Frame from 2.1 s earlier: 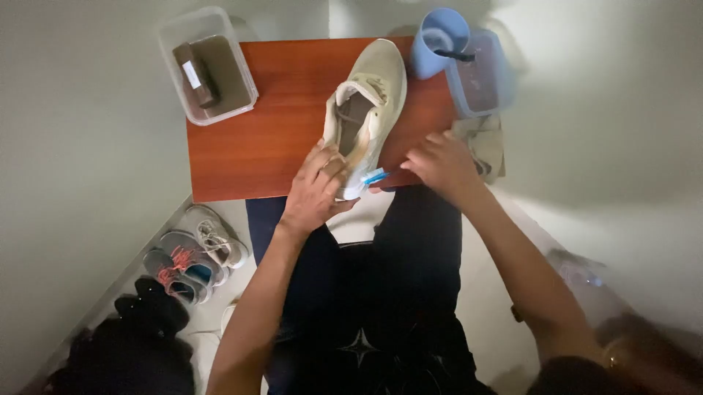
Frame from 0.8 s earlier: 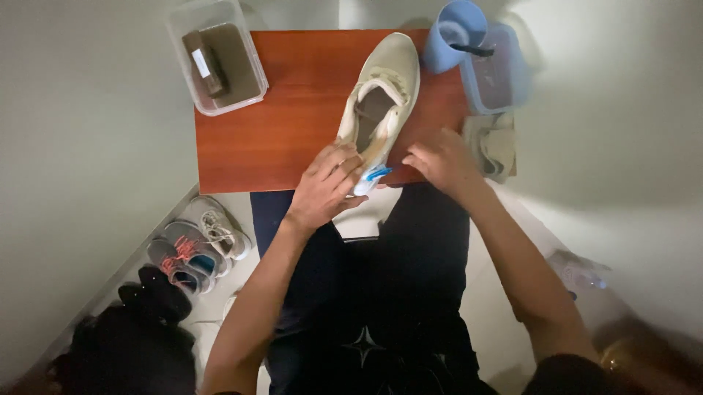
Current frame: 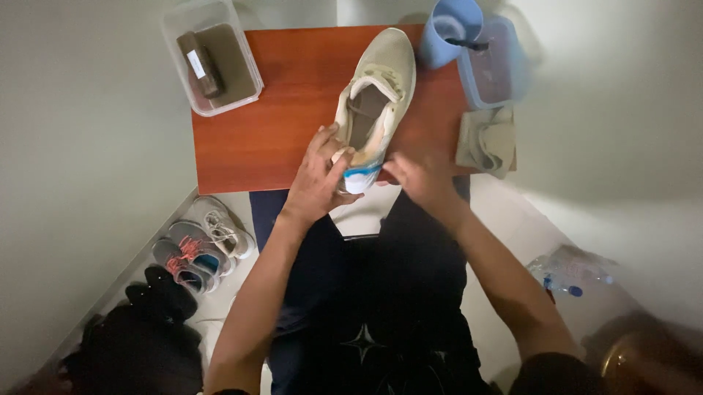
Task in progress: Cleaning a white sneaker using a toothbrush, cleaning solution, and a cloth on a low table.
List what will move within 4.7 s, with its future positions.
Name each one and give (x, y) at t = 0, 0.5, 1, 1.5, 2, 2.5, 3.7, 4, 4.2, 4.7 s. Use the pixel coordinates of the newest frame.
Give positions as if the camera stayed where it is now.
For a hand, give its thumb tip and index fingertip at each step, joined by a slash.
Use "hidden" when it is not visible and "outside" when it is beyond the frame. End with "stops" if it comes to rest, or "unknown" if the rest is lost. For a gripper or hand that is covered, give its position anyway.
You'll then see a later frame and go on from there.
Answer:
white sneaker: (376, 108) (373, 109) (371, 107) (371, 108) (368, 106) (369, 107) (351, 101) (348, 100) (349, 103) (349, 107)
blue toothbrush: (379, 167) (385, 169) (379, 172) (383, 170) (383, 170) (384, 169) (368, 172) (376, 140) (372, 143) (396, 118)
left hand: (364, 188)/(355, 149) (363, 191)/(354, 153) (364, 189)/(353, 153) (366, 189)/(352, 154) (368, 187)/(351, 154) (366, 189)/(351, 155) (361, 186)/(323, 143) (361, 187)/(321, 145) (364, 186)/(325, 144) (361, 184)/(325, 152)
right hand: (377, 162)/(397, 175) (389, 160)/(400, 154) (383, 166)/(396, 153) (390, 164)/(401, 151) (388, 163)/(401, 153) (390, 161)/(404, 153) (370, 168)/(385, 173) (375, 145)/(396, 156) (375, 147)/(393, 148) (401, 121)/(421, 145)

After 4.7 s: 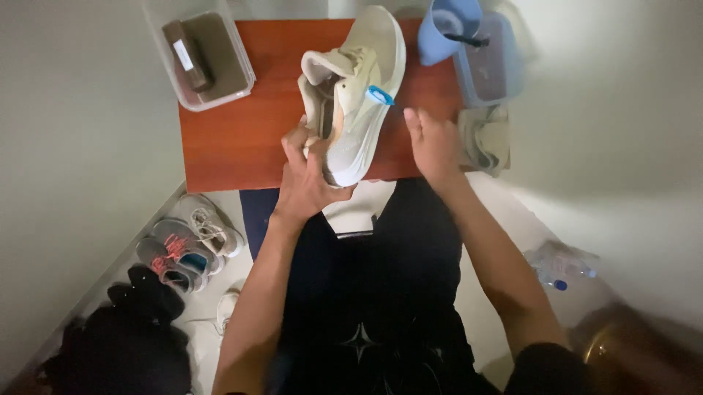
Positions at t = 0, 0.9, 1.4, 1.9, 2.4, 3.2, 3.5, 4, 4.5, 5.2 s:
blue toothbrush: (399, 109) (399, 97) (383, 129) (376, 149) (404, 93) (393, 95) (367, 112) (392, 102) (408, 88) (408, 111)
left hand: (363, 176)/(328, 142) (349, 193)/(318, 150) (350, 193)/(317, 146) (349, 192)/(315, 142) (352, 196)/(319, 141) (353, 193)/(315, 141) (352, 192)/(313, 141) (357, 193)/(316, 139) (356, 194)/(319, 141) (356, 192)/(324, 147)
right hand: (404, 112)/(423, 137) (404, 98)/(415, 125) (385, 134)/(405, 155) (383, 149)/(397, 170) (414, 94)/(426, 125) (402, 95)/(409, 123) (376, 118)/(386, 140) (399, 106)/(415, 130) (415, 89)/(428, 122) (425, 109)/(437, 141)

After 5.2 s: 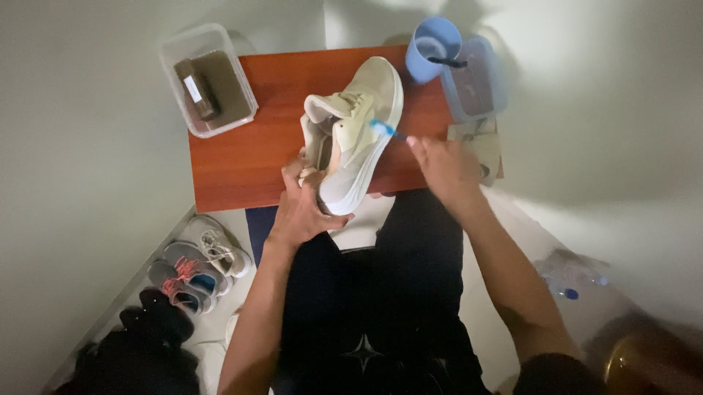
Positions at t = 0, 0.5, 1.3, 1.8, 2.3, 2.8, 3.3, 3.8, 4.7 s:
white sneaker: (353, 134) (348, 131) (346, 130) (343, 131) (348, 132) (348, 133) (347, 128) (348, 125) (345, 121)
blue toothbrush: (400, 136) (396, 135) (383, 154) (363, 192) (373, 180) (370, 190) (487, 70) (459, 33) (422, 155)
left hand: (355, 214)/(322, 174) (351, 216)/(315, 168) (351, 213)/(313, 168) (353, 214)/(313, 169) (354, 214)/(319, 173) (356, 212)/(319, 171) (360, 208)/(326, 178) (359, 204)/(329, 166) (360, 198)/(322, 167)
right hand: (416, 134)/(429, 162) (407, 136)/(423, 165) (387, 157)/(405, 180) (372, 196)/(392, 202) (378, 181)/(374, 177) (378, 186)/(383, 178) (501, 85)/(503, 87) (484, 32)/(484, 37) (448, 149)/(445, 163)

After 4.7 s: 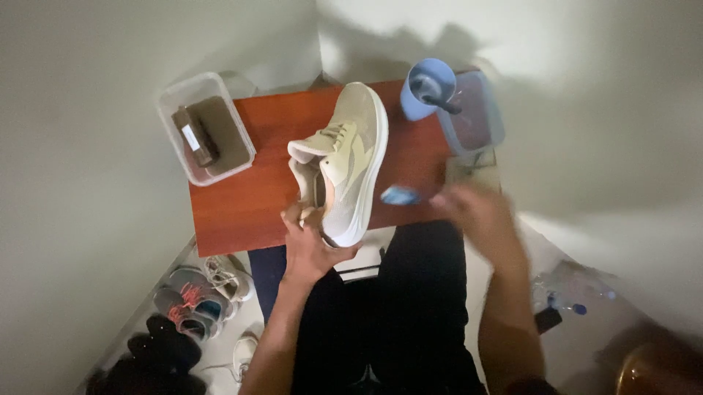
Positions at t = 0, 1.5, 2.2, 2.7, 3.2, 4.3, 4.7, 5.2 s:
blue toothbrush: (418, 197) (357, 233) (377, 209) (384, 212) (381, 211) (369, 213) (364, 225) (373, 217)
right hand: (444, 194)/(441, 204) (360, 234)/(376, 224) (383, 207)/(391, 199) (388, 204)/(409, 203) (389, 203)/(405, 202) (370, 206)/(381, 206) (362, 216)/(379, 213) (375, 210)/(383, 198)

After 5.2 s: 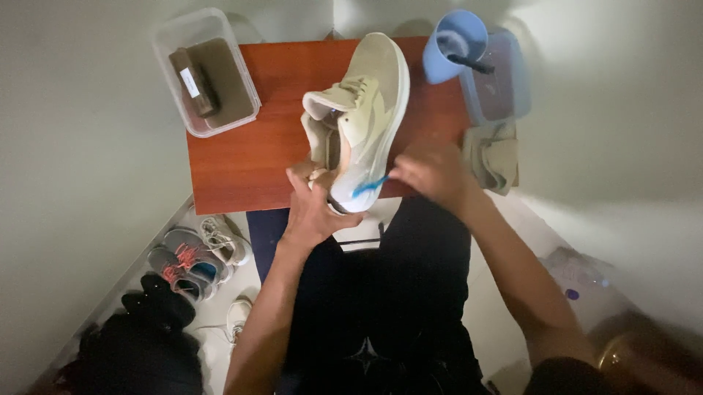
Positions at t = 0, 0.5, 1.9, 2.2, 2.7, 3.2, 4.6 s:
blue toothbrush: (383, 180) (390, 163) (401, 141) (388, 161) (396, 149) (376, 169) (387, 148)
right hand: (386, 173)/(395, 161) (395, 161)/(409, 163) (407, 141)/(429, 165) (400, 156)/(415, 176) (401, 147)/(423, 176) (384, 171)/(404, 180) (390, 151)/(411, 160)

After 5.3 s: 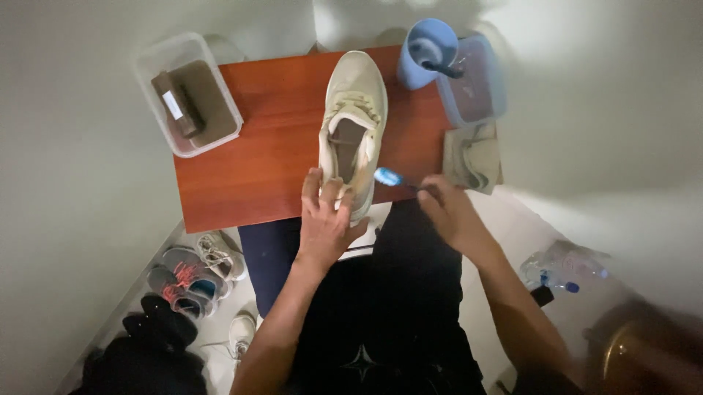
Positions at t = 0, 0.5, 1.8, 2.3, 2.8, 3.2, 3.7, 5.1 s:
blue toothbrush: (409, 184) (490, 66) (461, 55) stops
folded beige cloth: (472, 158) (472, 158) (472, 158) (472, 158) (481, 146) (472, 177) (416, 153) (429, 176)
left hand: (366, 213)/(353, 190) (428, 206)/(416, 188) (467, 211)/(467, 185) (469, 199)/(487, 175) (467, 179)/(485, 171) (476, 194)/(489, 184) (368, 196)/(333, 150) (342, 181)/(330, 150)
right hand: (417, 191)/(420, 188) (516, 92)/(514, 77) (481, 81)/(501, 54) (499, 166)/(513, 141) (484, 190)/(494, 163) (462, 202)/(479, 187) (405, 169)/(426, 138) (427, 201)/(436, 176)

